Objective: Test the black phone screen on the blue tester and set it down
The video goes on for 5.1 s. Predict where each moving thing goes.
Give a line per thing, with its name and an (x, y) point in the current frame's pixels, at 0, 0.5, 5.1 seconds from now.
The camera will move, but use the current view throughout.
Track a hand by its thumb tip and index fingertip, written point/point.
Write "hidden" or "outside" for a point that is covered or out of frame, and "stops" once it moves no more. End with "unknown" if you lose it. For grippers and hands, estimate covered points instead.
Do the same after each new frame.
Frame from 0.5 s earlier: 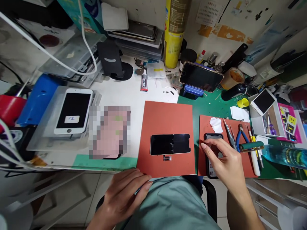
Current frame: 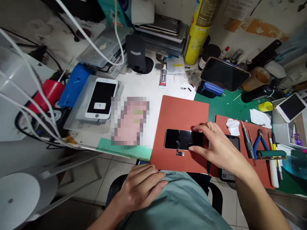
right hand: (192, 145)/(192, 131) (187, 146)/(188, 130) (60, 10)/outside

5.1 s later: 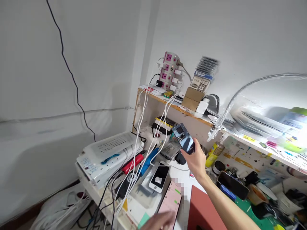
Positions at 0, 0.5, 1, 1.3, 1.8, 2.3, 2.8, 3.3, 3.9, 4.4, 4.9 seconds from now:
blue screen tester: (184, 139) (189, 186) outside outside (155, 224) (166, 222) (166, 221) (166, 219) (175, 223) stops
right hand: (184, 148)/(192, 138) (184, 226)/(215, 192) outside outside outside/(170, 219) outside/(179, 209) outside/(179, 207) outside/(172, 216) (176, 222)/(178, 200) (173, 225)/(176, 204) (173, 227)/(177, 205)

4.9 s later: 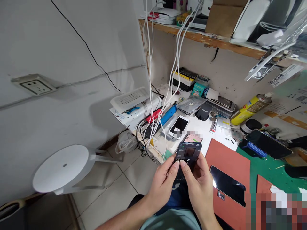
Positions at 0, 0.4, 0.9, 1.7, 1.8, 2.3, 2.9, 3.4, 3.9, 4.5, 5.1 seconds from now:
left hand: (179, 163)/(185, 152) (179, 163)/(184, 152) (181, 162)/(187, 151) (182, 164)/(189, 155) (182, 164)/(189, 156) (180, 166)/(187, 159) (183, 174)/(192, 159) (183, 174)/(191, 162) (182, 172)/(190, 161) (178, 158)/(186, 150) (176, 152)/(181, 146)
right hand: (183, 162)/(190, 149) (184, 163)/(193, 148) (189, 165)/(185, 158) (189, 161)/(186, 161) (189, 162)/(185, 161) (189, 162)/(186, 162) (193, 168)/(189, 167) (192, 170)/(190, 169) (190, 168)/(187, 167) (193, 164)/(195, 156) (180, 174)/(184, 161)

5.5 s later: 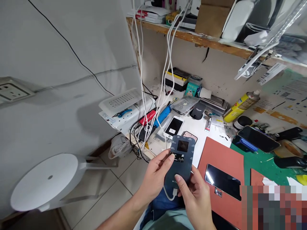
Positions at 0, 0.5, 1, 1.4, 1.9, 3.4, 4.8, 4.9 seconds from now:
black phone screen: (223, 181) (223, 181) (223, 181) (223, 181) (223, 181) (230, 186) (198, 176) (199, 177)
blue screen tester: (179, 162) (180, 163) (179, 163) (176, 164) (180, 158) (190, 159) (186, 146) (186, 146)
left hand: (173, 155)/(177, 149) (175, 154)/(178, 151) (168, 145)/(183, 144) (169, 131)/(188, 135) (173, 148)/(183, 146) (184, 149)/(191, 150) (196, 156)/(190, 161) (196, 155)/(190, 162)
right hand: (180, 174)/(183, 163) (178, 178)/(181, 164) (180, 177)/(180, 163) (176, 178)/(175, 164) (180, 173)/(180, 160) (251, 183)/(234, 177) (200, 178)/(197, 169) (200, 178)/(198, 170)

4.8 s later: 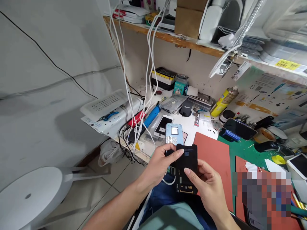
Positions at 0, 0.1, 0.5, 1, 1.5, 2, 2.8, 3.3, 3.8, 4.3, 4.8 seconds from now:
black phone screen: (186, 169) (187, 169) (204, 164) (205, 158) (199, 159) stops
blue screen tester: (174, 142) (174, 142) (176, 147) (179, 153) (179, 155) stops
left hand: (183, 150)/(178, 156) (183, 149)/(179, 156) (183, 152)/(181, 158) (179, 151)/(171, 131) (181, 157)/(181, 144) (185, 156)/(185, 145) stops
right hand: (187, 170)/(185, 163) (188, 170)/(186, 163) (207, 164)/(203, 158) (197, 164)/(202, 152) (191, 164)/(199, 155) (192, 165)/(199, 158) (193, 166)/(200, 157) (193, 167)/(201, 158) stops

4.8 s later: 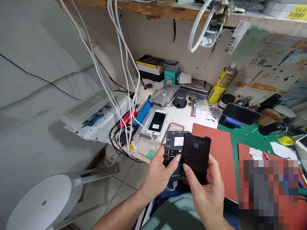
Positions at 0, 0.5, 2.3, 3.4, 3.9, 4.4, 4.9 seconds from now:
black phone screen: (196, 158) (196, 159) (156, 153) (156, 162) stops
right hand: (187, 167)/(197, 152) (188, 168)/(199, 152) (165, 167)/(164, 151) (175, 155)/(182, 141) (176, 156)/(182, 143) stops

